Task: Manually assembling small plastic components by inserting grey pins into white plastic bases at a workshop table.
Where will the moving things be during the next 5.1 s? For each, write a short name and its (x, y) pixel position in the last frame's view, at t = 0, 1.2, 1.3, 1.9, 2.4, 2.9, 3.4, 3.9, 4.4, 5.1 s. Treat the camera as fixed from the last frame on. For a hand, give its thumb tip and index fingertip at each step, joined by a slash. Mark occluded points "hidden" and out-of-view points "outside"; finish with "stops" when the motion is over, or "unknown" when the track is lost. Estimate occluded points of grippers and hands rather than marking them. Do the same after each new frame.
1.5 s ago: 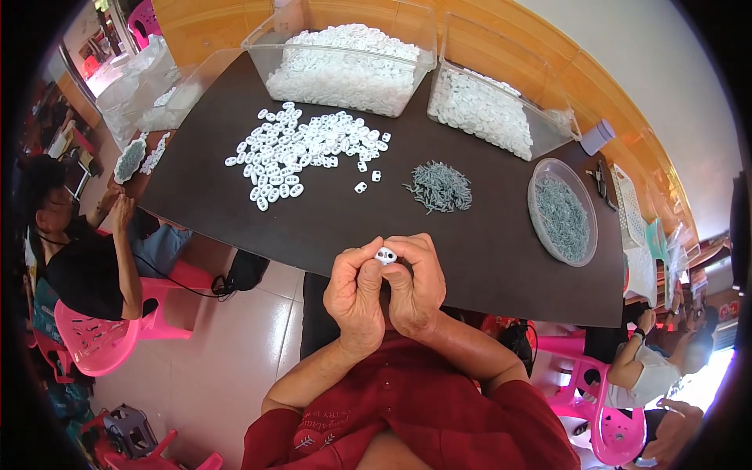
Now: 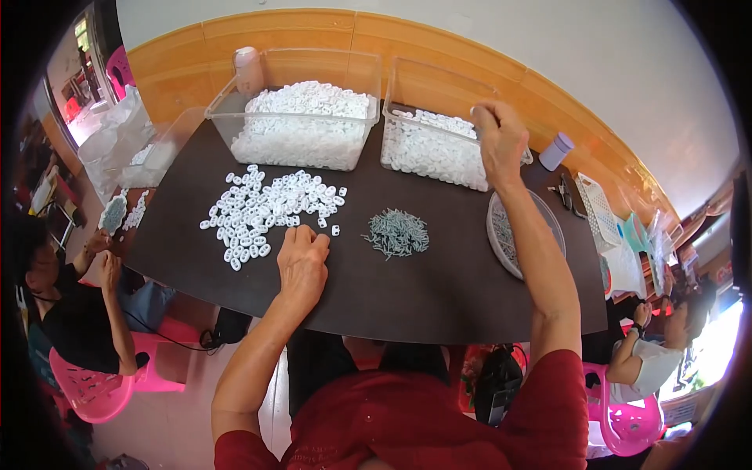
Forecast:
small white plastic base: hidden (349, 279) (350, 284) (361, 300) (343, 292) (349, 291) stops
grey pin: hidden hidden hidden hidden hidden hidden hidden (441, 265) (412, 276) (357, 294)
left hand: (320, 250)/(325, 243) (348, 279)/(348, 273) (347, 284)/(347, 282) (361, 304)/(357, 299) (344, 294)/(345, 288) stops
right hand: (479, 112)/(481, 106) (357, 280)/(354, 277) (357, 290)/(356, 287) (372, 300)/(370, 293) (401, 256)/(396, 254) (402, 262)/(397, 261) (393, 243)/(390, 239) (451, 260)/(446, 250) (444, 268)/(445, 268) (365, 295)/(364, 292)

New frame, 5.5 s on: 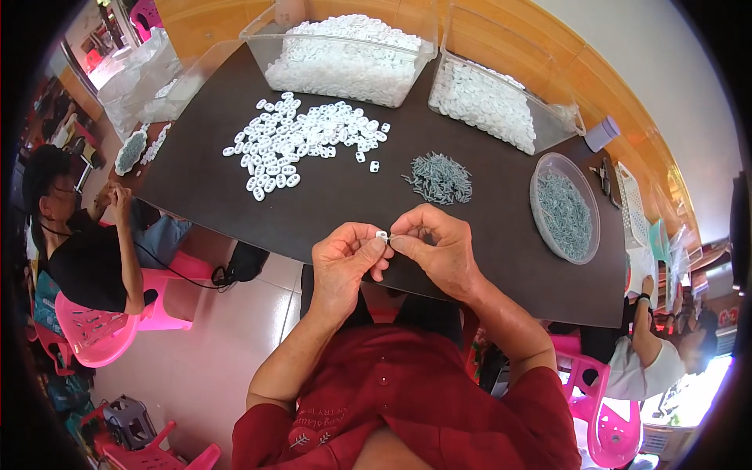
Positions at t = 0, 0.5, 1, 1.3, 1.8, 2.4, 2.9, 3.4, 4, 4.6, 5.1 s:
small white plastic base: (382, 236) (381, 240) (374, 235) (366, 234) (351, 209) (350, 209) (356, 211) (363, 218) (366, 228) stops
grey pin: (389, 237) (387, 240) (378, 235) (371, 233) (361, 208) (359, 209) (366, 211) (372, 221) (374, 226) (371, 228) hidden
white oval plastic piece: hidden hidden hidden hidden hidden (388, 147) (381, 198) (373, 211) (385, 215) (378, 219) (375, 223)
left hand: (379, 237)/(383, 235) (380, 243)/(383, 241) (373, 240)/(375, 228) (368, 237)/(370, 225) (352, 211)/(354, 203) (350, 213)/(352, 201) (357, 214)/(361, 202) (363, 222)/(367, 213) (367, 231)/(370, 215) (368, 233)/(370, 222) (370, 234)/(369, 215)
right hand: (395, 241)/(397, 231) (391, 240)/(392, 233) (382, 235)/(384, 225) (374, 230)/(376, 222) (397, 133)/(396, 126) (393, 149)/(391, 141) (384, 192)/(376, 186) (381, 208)/(377, 206) (395, 219)/(389, 202) (386, 224)/(384, 209) (385, 231)/(379, 218)

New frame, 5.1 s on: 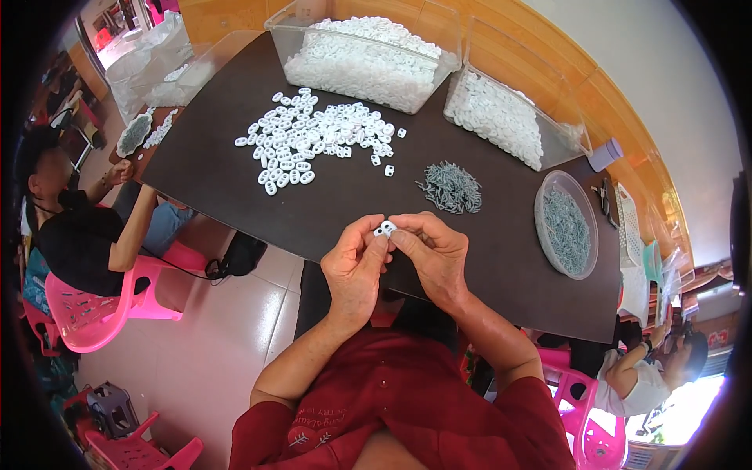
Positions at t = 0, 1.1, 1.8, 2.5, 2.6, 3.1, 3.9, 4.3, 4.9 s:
small white plastic base: (380, 231) (387, 239) (390, 249) stops
white oval plastic piece: (389, 227) (392, 235) (393, 241) stops
left hand: (383, 237)/(383, 219) (385, 243)/(387, 220) (386, 249)/(387, 226) (390, 253)/(390, 230) (390, 251)/(391, 228) (389, 248)/(390, 229) (387, 249)/(388, 230) (386, 252)/(389, 236) (382, 247)/(385, 232)
right hand: (398, 235)/(393, 223) (396, 249)/(399, 226) (397, 254)/(399, 232) (406, 248)/(401, 237) (407, 247)/(401, 235) (407, 246)/(401, 235) (393, 260)/(398, 237) (397, 262)/(400, 240) (394, 259)/(397, 234)

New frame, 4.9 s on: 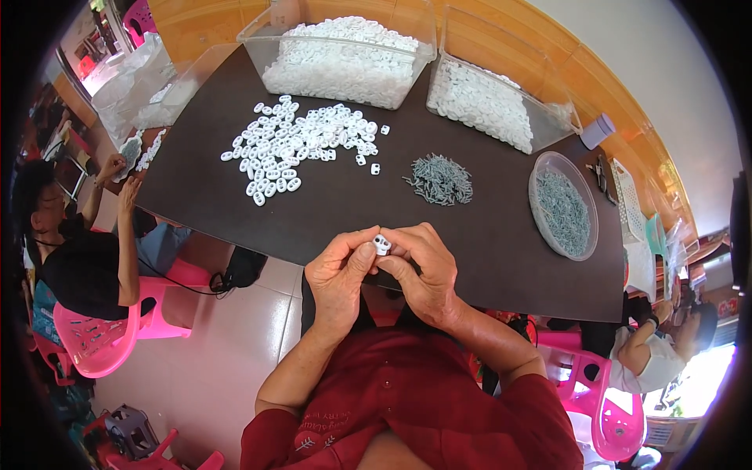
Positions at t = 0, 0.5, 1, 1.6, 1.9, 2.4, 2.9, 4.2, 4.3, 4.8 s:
small white plastic base: (375, 169) (375, 169) (375, 169) (375, 169) (375, 169) (375, 169) (375, 169) hidden hidden (382, 212)
left hand: (372, 246)/(375, 230) (373, 246)/(377, 229) (372, 246)/(376, 232) (367, 250)/(371, 235) (367, 256)/(372, 240) (366, 259)/(371, 244) (372, 250)/(376, 236) (372, 193)/(377, 190) (374, 195)/(378, 191) (382, 214)/(380, 213)
right hand: (386, 257)/(386, 231) (389, 256)/(389, 235) (385, 252)/(387, 235) (379, 255)/(384, 235) (380, 253)/(385, 239) (374, 259)/(383, 244) (385, 250)/(390, 240) (469, 136)/(468, 127) (460, 148)/(459, 140) (410, 176)/(414, 175)

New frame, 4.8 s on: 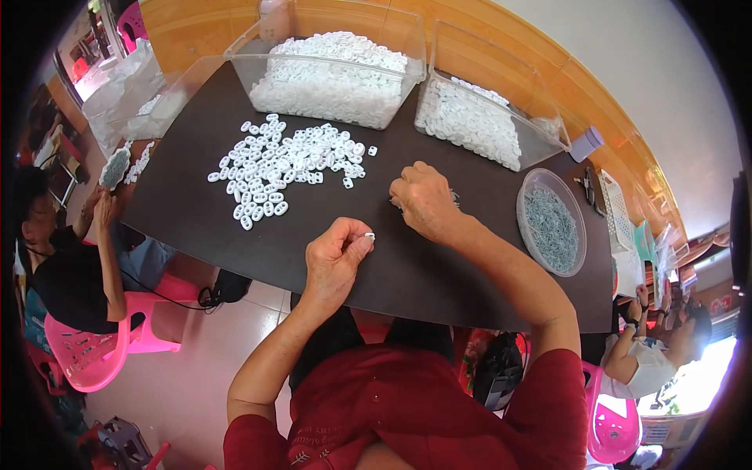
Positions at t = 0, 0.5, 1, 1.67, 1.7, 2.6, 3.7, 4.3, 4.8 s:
small white plastic base: (370, 236) (368, 235) (363, 235) (369, 258) (369, 259) (361, 259) (356, 254) (348, 243) (346, 245)
grey pin: hidden hidden hidden (377, 257) (377, 258) (367, 256) hidden (362, 241) (360, 243)
left hand: (370, 238)/(368, 237) (370, 236)/(369, 233) (367, 235)/(367, 230) (369, 253)/(374, 253) (369, 254)/(373, 254) (364, 256)/(367, 255) (359, 252)/(364, 252) (351, 244)/(355, 240) (350, 246)/(354, 241)
right hand: (398, 197)/(402, 197) (394, 193)/(396, 193) (397, 197)/(394, 191) (383, 256)/(383, 246) (382, 257)/(382, 247) (371, 256)/(370, 248) (371, 251)/(371, 251) (367, 142)/(371, 137) (371, 177)/(373, 173)

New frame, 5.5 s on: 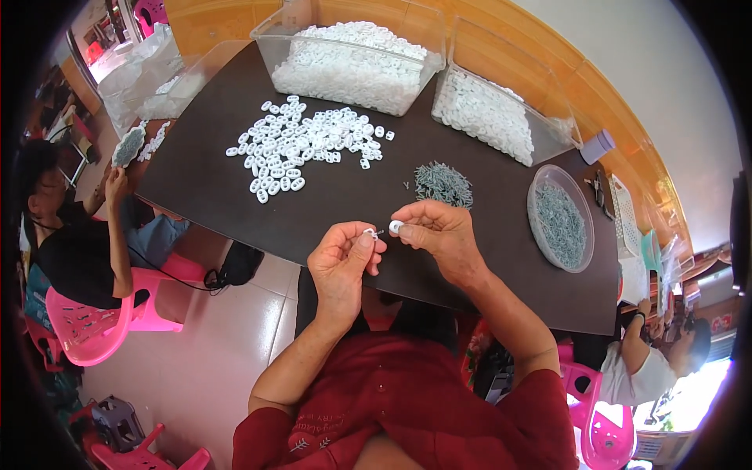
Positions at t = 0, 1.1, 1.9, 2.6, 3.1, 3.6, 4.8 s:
small white plastic base: (370, 233) (376, 242) (375, 242) (388, 248) (412, 263) (432, 265) (429, 273)
white oval plastic piece: (396, 228) (386, 231) (381, 237) (389, 239) (414, 253) (432, 256) (429, 266)
left hand: (368, 233)/(373, 229) (376, 245)/(379, 235) (375, 246)/(376, 228) (378, 246)/(382, 228) (404, 260)/(406, 241) (423, 263)/(424, 243) (422, 273)/(423, 255)
right hand: (401, 231)/(397, 218) (396, 231)/(394, 222) (390, 241)/(386, 235) (394, 256)/(399, 236) (414, 270)/(422, 247) (430, 271)/(439, 249) (426, 276)/(440, 256)

